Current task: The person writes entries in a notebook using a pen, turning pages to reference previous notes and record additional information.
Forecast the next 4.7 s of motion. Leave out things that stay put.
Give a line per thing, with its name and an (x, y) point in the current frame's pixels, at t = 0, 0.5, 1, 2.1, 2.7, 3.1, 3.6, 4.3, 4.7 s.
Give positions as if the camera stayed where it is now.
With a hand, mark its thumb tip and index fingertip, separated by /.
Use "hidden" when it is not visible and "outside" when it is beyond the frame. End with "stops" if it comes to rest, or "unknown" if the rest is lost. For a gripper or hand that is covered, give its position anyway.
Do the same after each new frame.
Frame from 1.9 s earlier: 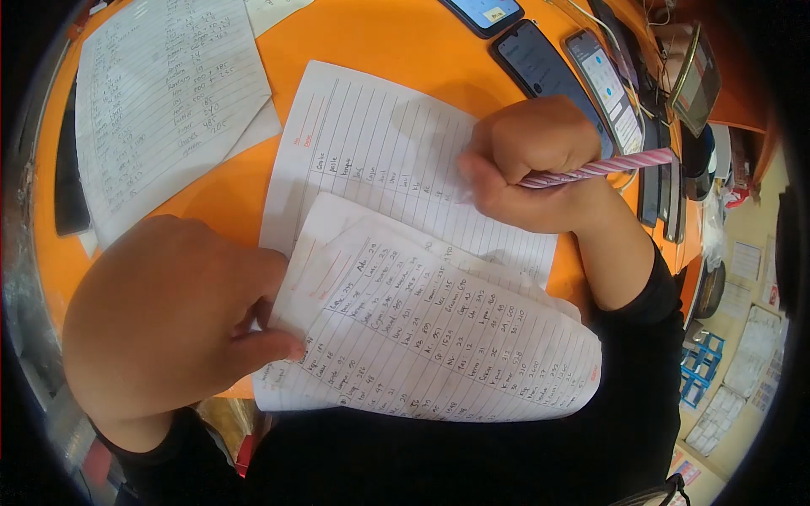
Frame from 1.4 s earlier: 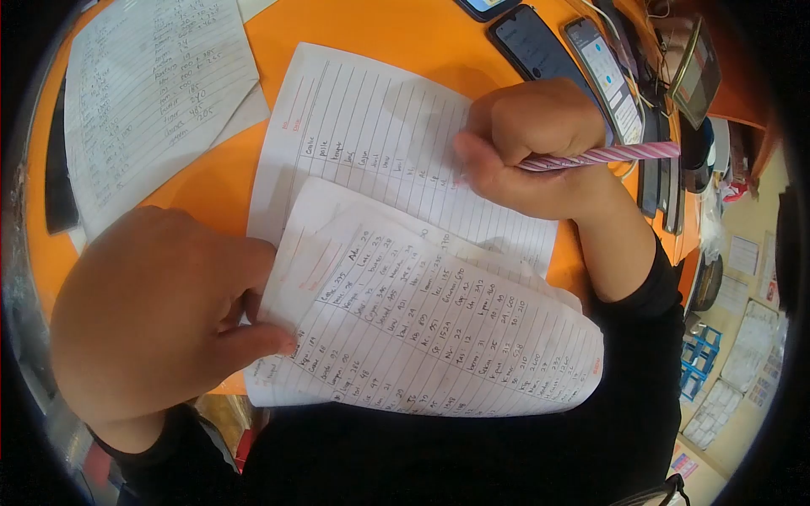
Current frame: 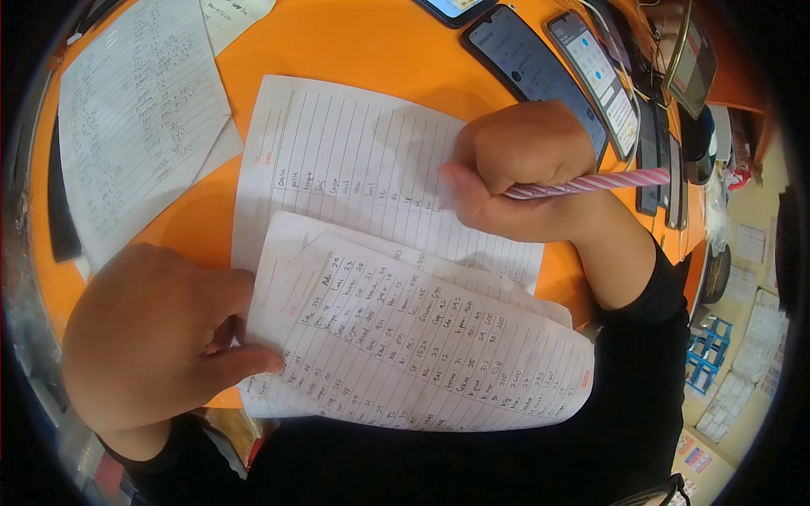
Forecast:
pink striped pen: (563, 188) (562, 185) (575, 202) (571, 192) (571, 188) (573, 186) (581, 190) (578, 196) (572, 204)
left hand: (255, 354)/(249, 308) (259, 361)/(249, 310) (255, 358)/(249, 312) (274, 356)/(240, 325) (273, 358)/(238, 327) (273, 359)/(239, 327) (258, 358)/(244, 311) (262, 357)/(245, 310) (272, 358)/(240, 327)
right hand: (451, 191)/(504, 196) (451, 188)/(509, 195) (462, 177)/(537, 192) (455, 186)/(516, 196) (458, 181)/(523, 190) (460, 177)/(525, 186) (473, 189)/(537, 195) (468, 199)/(532, 202) (465, 200)/(529, 205)

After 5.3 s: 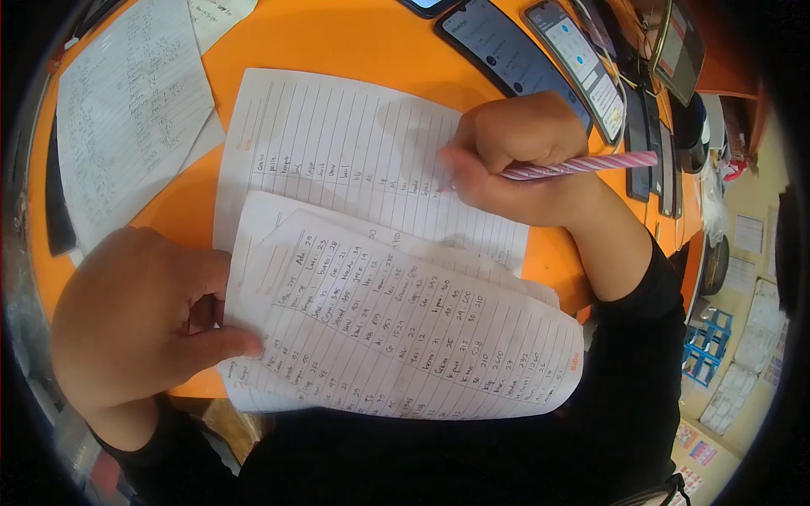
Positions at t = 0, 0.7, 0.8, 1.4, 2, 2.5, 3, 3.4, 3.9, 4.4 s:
pink striped pen: (554, 170) (561, 172) (558, 177) (561, 170) (562, 167) (575, 170) (568, 172) (567, 167) (555, 144) (584, 171)
lined notebook: (377, 247) (379, 247) (379, 247) (381, 246) (377, 244) (387, 249) (384, 249) (395, 256) (400, 268) (400, 258)
right hand: (443, 170)/(511, 182) (449, 173)/(517, 177) (448, 175)/(516, 178) (452, 165)/(517, 172) (451, 158)/(518, 168) (466, 169)/(533, 171) (460, 173)/(524, 176) (476, 183)/(527, 182) (478, 185)/(527, 186) (491, 173)/(542, 182)

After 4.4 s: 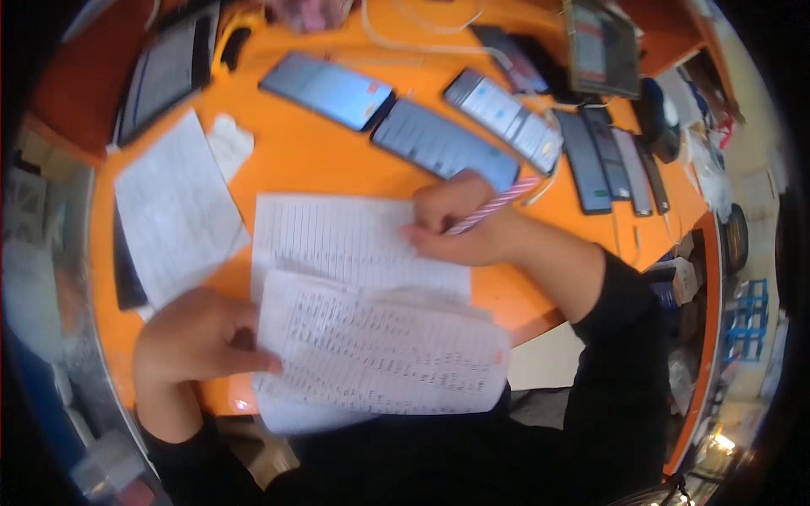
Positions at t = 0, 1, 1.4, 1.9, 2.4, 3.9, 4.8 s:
pink striped pen: (481, 215) (469, 227) (470, 227) (468, 226) (477, 226) stops
left hand: (278, 369)/(258, 346) (273, 361)/(275, 333) (273, 359)/(276, 333) (273, 363)/(271, 336) (276, 363)/(264, 338) (265, 363)/(268, 332) (267, 364)/(273, 332)

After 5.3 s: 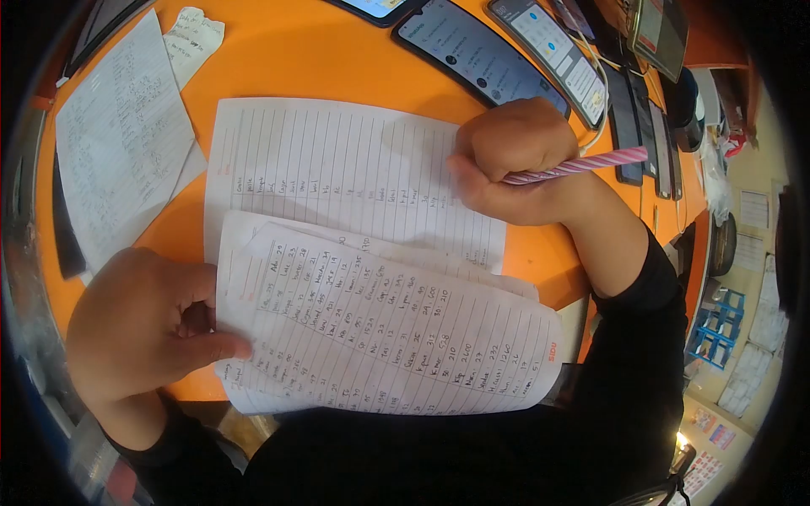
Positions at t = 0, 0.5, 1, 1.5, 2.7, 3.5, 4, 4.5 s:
pink striped pen: (554, 171) (557, 167) (590, 202) (568, 187) (564, 179) (578, 178) (575, 183) (573, 182)
right hand: (452, 170)/(513, 172) (454, 170)/(514, 170) (486, 190)/(552, 204) (470, 184)/(532, 194) (466, 174)/(525, 184) (480, 176)/(549, 190) (478, 183)/(544, 191) (478, 183)/(540, 189)

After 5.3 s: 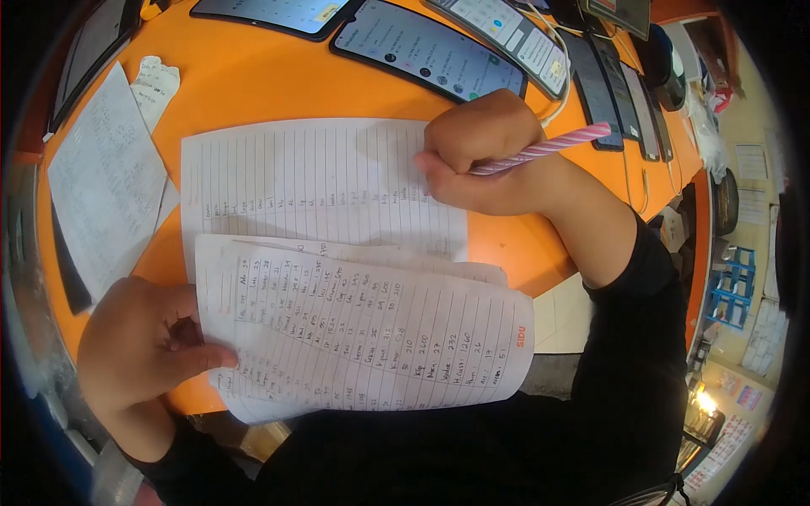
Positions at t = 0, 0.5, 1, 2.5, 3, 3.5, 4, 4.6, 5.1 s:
pink striped pen: (521, 157) (528, 156) (527, 157) (528, 139) (534, 139) (531, 146) (531, 152) (530, 149) (529, 132)
lined notebook: (337, 263) (338, 264) (336, 263) (334, 265) (336, 262) (337, 263) (336, 263) (337, 261) (320, 266)
left hand: (228, 355)/(225, 309) (229, 356)/(222, 310) (229, 356)/(224, 308) (229, 360)/(222, 311) (231, 357)/(223, 309) (232, 355)/(226, 309) (231, 355)/(225, 308) (232, 355)/(225, 310) (220, 361)/(195, 337)
right hand: (420, 170)/(483, 168) (428, 167)/(494, 169) (425, 169)/(492, 167) (433, 170)/(496, 164) (433, 163)/(499, 159) (433, 172)/(500, 163) (436, 177)/(490, 165) (435, 170)/(493, 162) (433, 146)/(501, 148)

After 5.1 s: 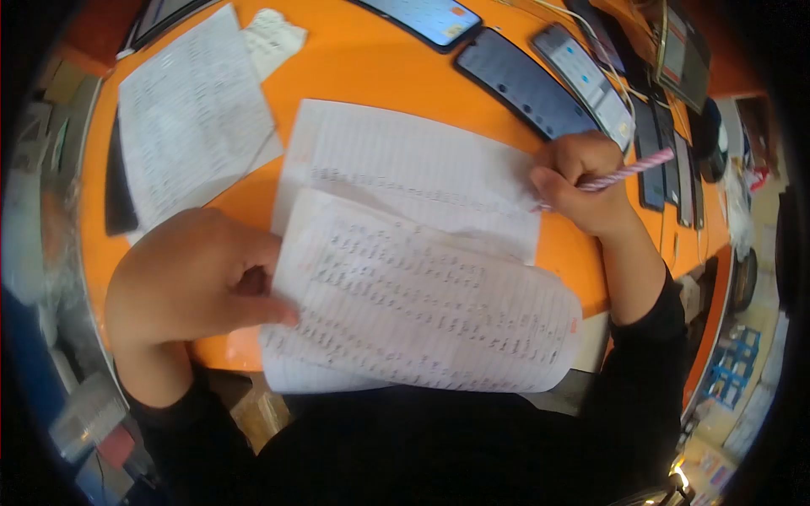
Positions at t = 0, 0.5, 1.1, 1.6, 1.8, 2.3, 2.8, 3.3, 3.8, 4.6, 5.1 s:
pink striped pen: (605, 181) (640, 179) (641, 180) (664, 206) (635, 203) (614, 198) (613, 194) (620, 199) (624, 197) (644, 213) (675, 381)
lined notebook: (411, 250) (376, 293) (351, 345) (388, 295) (395, 319) (405, 329) (398, 280) (398, 283) (398, 267) (398, 276) (343, 384)
left hand: (285, 318)/(261, 288) (264, 318)/(260, 271) (273, 325)/(253, 283) (246, 275)/(218, 260) (314, 414)/(330, 397) (309, 375)/(318, 367) (190, 261)/(228, 198) (296, 411)/(261, 380) outside outside (285, 352)/(170, 262)
right hand: (531, 173)/(581, 188) (565, 141)/(604, 172) (588, 132)/(594, 162) (561, 240)/(603, 160) (547, 185)/(588, 148) (537, 172)/(576, 147) (542, 149)/(553, 137) (546, 154)/(563, 133) (559, 146)/(563, 127) (567, 161)/(585, 129) (649, 378)/(652, 292)

